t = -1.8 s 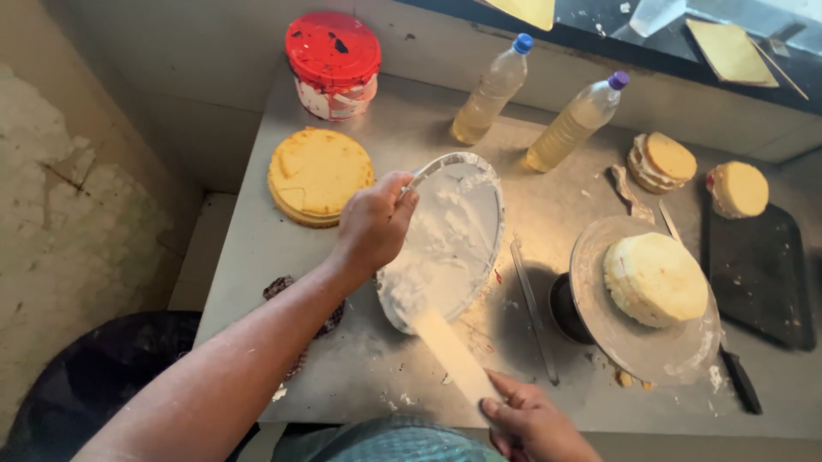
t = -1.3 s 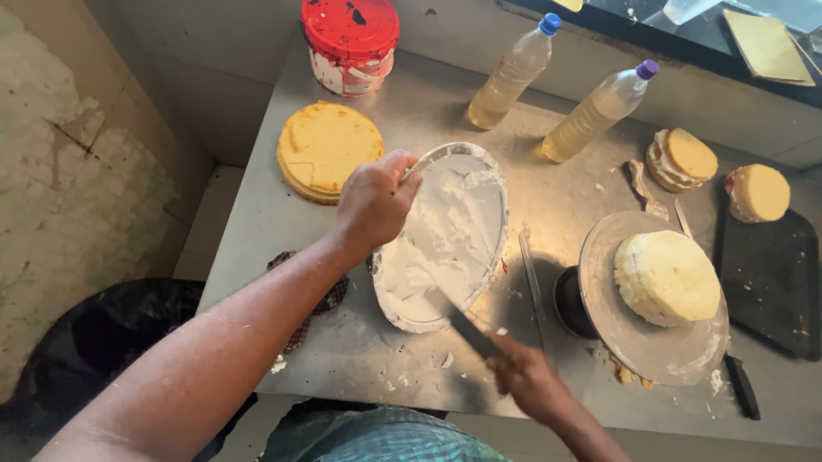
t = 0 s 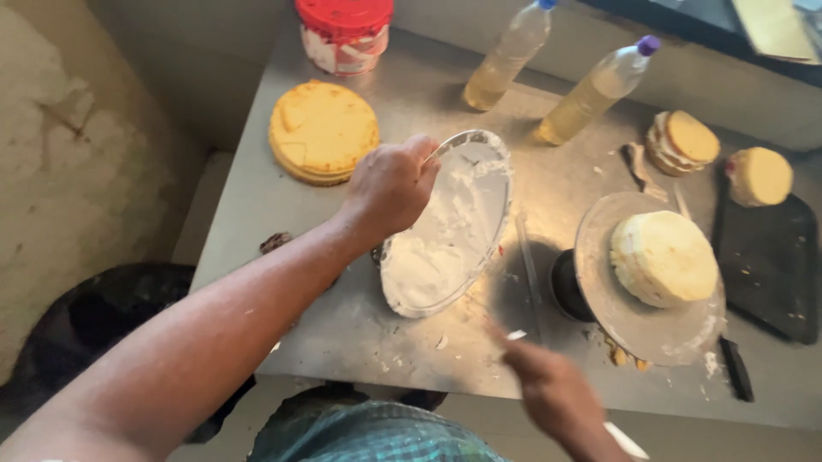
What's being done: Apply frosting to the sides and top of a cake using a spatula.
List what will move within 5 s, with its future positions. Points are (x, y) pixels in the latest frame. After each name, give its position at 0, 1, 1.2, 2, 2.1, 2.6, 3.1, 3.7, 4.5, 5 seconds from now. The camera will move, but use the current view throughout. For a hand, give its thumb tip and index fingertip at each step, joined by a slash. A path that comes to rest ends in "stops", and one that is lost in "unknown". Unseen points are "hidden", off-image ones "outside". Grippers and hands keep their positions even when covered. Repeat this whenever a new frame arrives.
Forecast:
large metal bowl of white frosting: (447, 223) (455, 225) (435, 218) (407, 205) stops
long icing spatula with white handle: (498, 334) (468, 337) (489, 343) outside (804, 311) (788, 348) (763, 329) (762, 323) (745, 334) (783, 332)
round metal cake turntable: (649, 280) (649, 280) (649, 280) (662, 281) (663, 283) (678, 280) (696, 286) (702, 287) (675, 283) (665, 278)
pale round layered cake: (664, 258) (664, 258) (664, 258) (680, 255) (679, 258) (687, 264) (702, 274) (717, 272) (690, 268) (682, 265)
left hand: (434, 162)/(434, 149) (454, 166)/(451, 153) (402, 153)/(402, 145) (596, 280)/(577, 273) (603, 276)/(601, 281) (609, 302)/(614, 307) (670, 324)/(652, 220) (674, 335)/(658, 228) (603, 284)/(606, 288) (610, 309)/(611, 318)
right hand: (514, 357)/(492, 321) (492, 365)/(481, 328) (517, 388)/(489, 354) outside outside (765, 389)/(752, 378) (727, 331)/(719, 307) (739, 326)/(731, 307) (748, 400)/(773, 354) (795, 408)/(810, 364)

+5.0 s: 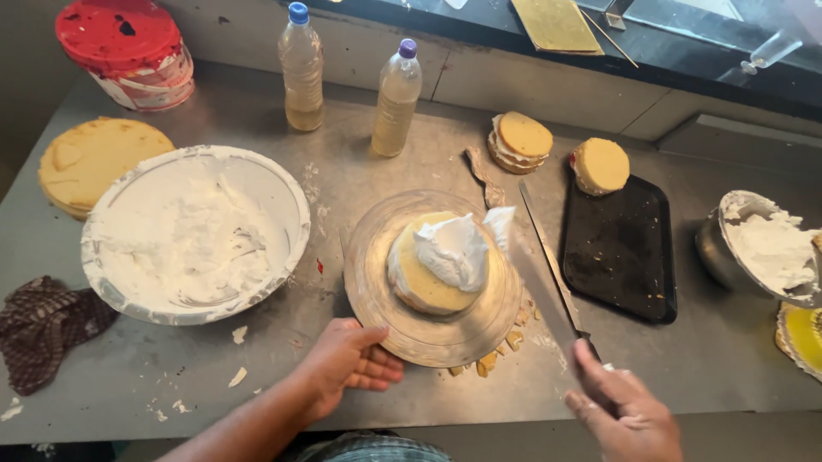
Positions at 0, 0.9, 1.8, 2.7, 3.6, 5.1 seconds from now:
long icing spatula with white handle: (555, 318) (554, 319) (541, 316) (530, 337) (544, 339) (531, 335)
left hand: (378, 319)/(391, 328) (360, 290)/(386, 301) (349, 274)/(385, 285) (343, 259)/(376, 263) (331, 249)/(365, 262) (322, 245)/(373, 267)
right hand: (567, 399)/(579, 349) (578, 402)/(584, 356) (557, 378)/(569, 335) (554, 402)/(560, 356) (572, 409)/(573, 357) (551, 407)/(562, 361)

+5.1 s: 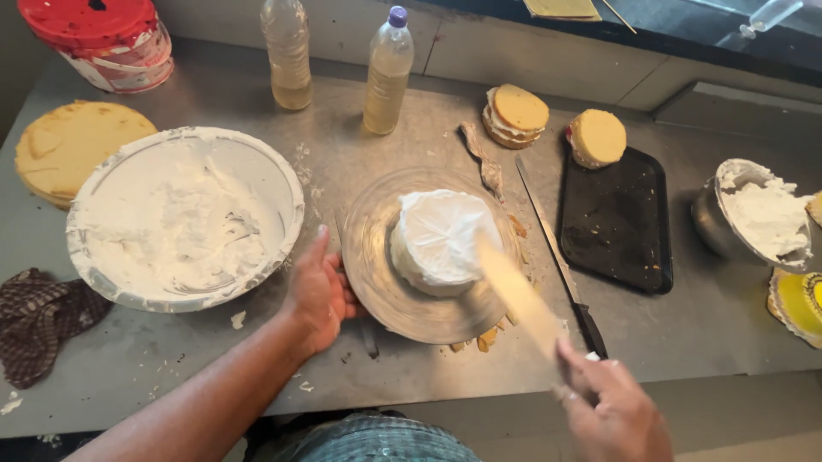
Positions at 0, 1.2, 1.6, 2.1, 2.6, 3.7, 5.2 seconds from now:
large metal bowl of white frosting: (185, 219) (185, 219) (185, 219) (185, 219) (185, 219) (120, 251) (128, 256)
long icing spatula with white handle: (533, 314) (503, 325) (530, 311) (457, 333) (266, 275) (280, 382) (258, 344)
round metal cake turntable: (430, 255) (429, 256) (431, 255) (429, 257) (450, 250) stops
left hand: (317, 228)/(371, 250) (314, 218)/(355, 234) (340, 242)/(378, 280) (329, 259)/(369, 314) (133, 294)/(155, 297) (36, 253)/(32, 235) (54, 187)/(63, 183)
right hand: (554, 386)/(564, 340) (528, 398)/(537, 349) (547, 376)/(557, 334) (498, 416)/(501, 369) (290, 335)/(291, 285) (306, 430)/(315, 398) (278, 385)/(270, 344)

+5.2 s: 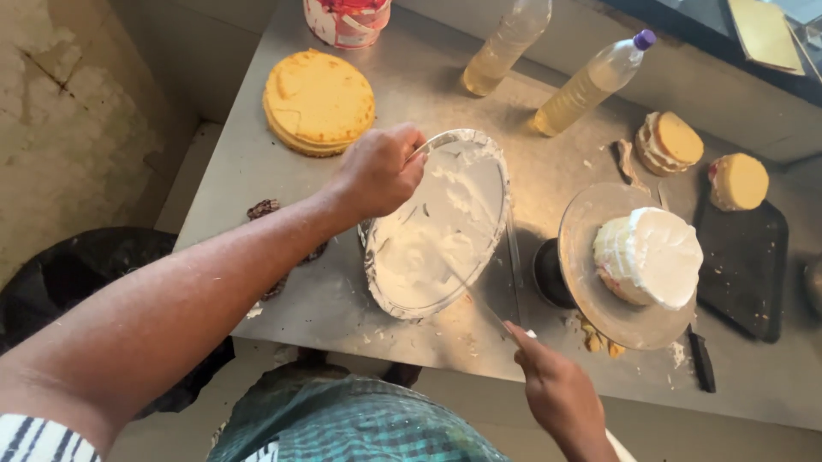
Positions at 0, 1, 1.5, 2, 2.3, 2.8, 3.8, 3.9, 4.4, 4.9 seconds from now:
long icing spatula with white handle: (495, 317) (465, 339) (457, 333) (471, 340) (458, 328) (486, 338) (506, 336) (513, 334) (517, 312) (510, 330)
left hand: (423, 157)/(420, 153) (438, 154)/(432, 152) (440, 155)/(436, 149) (451, 158)/(450, 149) (442, 152)/(438, 148) (450, 156)/(447, 148) (407, 146)/(405, 141) (390, 142)/(390, 136) (400, 151)/(399, 147) (414, 158)/(412, 152)
right hand: (518, 357)/(506, 320) (490, 364)/(473, 334) (490, 369)/(474, 334) (491, 360)/(469, 349) (486, 358)/(474, 327) (505, 357)/(485, 339) (523, 361)/(504, 353) (530, 359)/(511, 356) (534, 340)/(527, 324) (535, 352)/(525, 327)

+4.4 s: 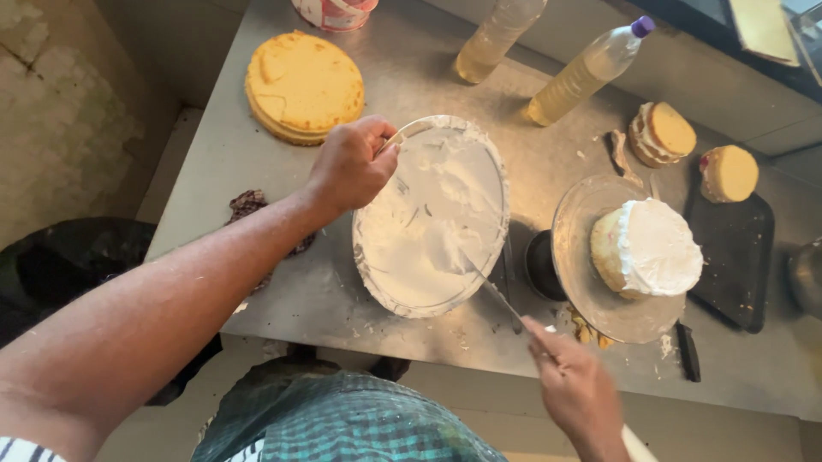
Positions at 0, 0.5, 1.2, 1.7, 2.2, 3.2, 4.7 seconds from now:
large metal bowl of white frosting: (430, 216) (436, 221) (420, 213) (411, 204) (410, 193) (446, 195) (446, 195)
long icing spatula with white handle: (514, 314) (506, 333) (484, 354) (530, 371) (507, 382) outside (760, 215)
round metal cake turntable: (618, 259) (618, 259) (618, 259) (618, 259) (618, 259) (650, 263) (631, 254)
pale round layered cake: (646, 249) (646, 249) (646, 249) (646, 249) (646, 249) (693, 249) (662, 252)
left hand: (397, 148)/(395, 143) (412, 156)/(410, 149) (365, 146)/(366, 143) (344, 143)/(344, 144) (336, 144)/(334, 143) (593, 295)/(599, 296) (572, 258)/(573, 274)
right hand: (531, 344)/(524, 327) (531, 355)/(521, 329) (505, 381)/(495, 386) (561, 418)/(541, 409) (541, 429)/(527, 414) outside (803, 231)/(780, 195)

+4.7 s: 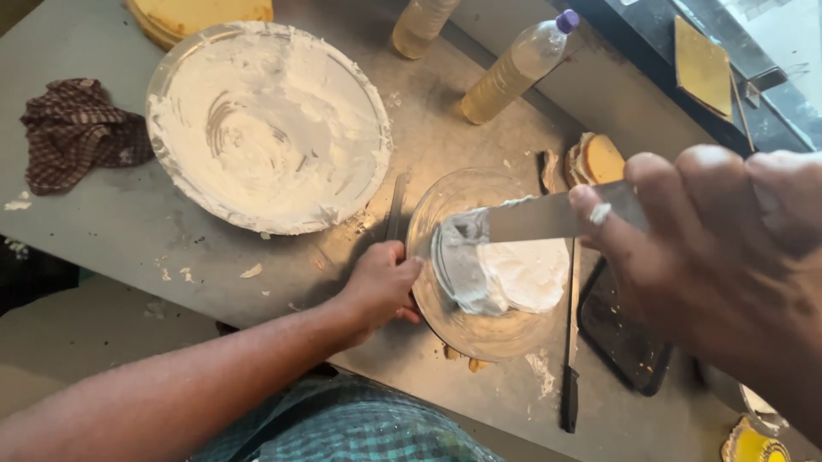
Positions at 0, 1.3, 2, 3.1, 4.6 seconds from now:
large metal bowl of white frosting: (270, 128) (270, 128) (270, 128) (234, 128) (222, 139)
long icing spatula with white handle: (565, 214) (570, 267) (420, 202) (311, 314) (269, 321)
left hand: (422, 254)/(422, 273) (420, 242)/(416, 258) (205, 207)/(212, 217) (147, 80)/(148, 59) (136, 98)/(152, 69)
right hand: (605, 243)/(587, 193) (604, 285)/(597, 238) (467, 279)/(461, 251) (342, 366)/(345, 328) (286, 339)/(289, 310)

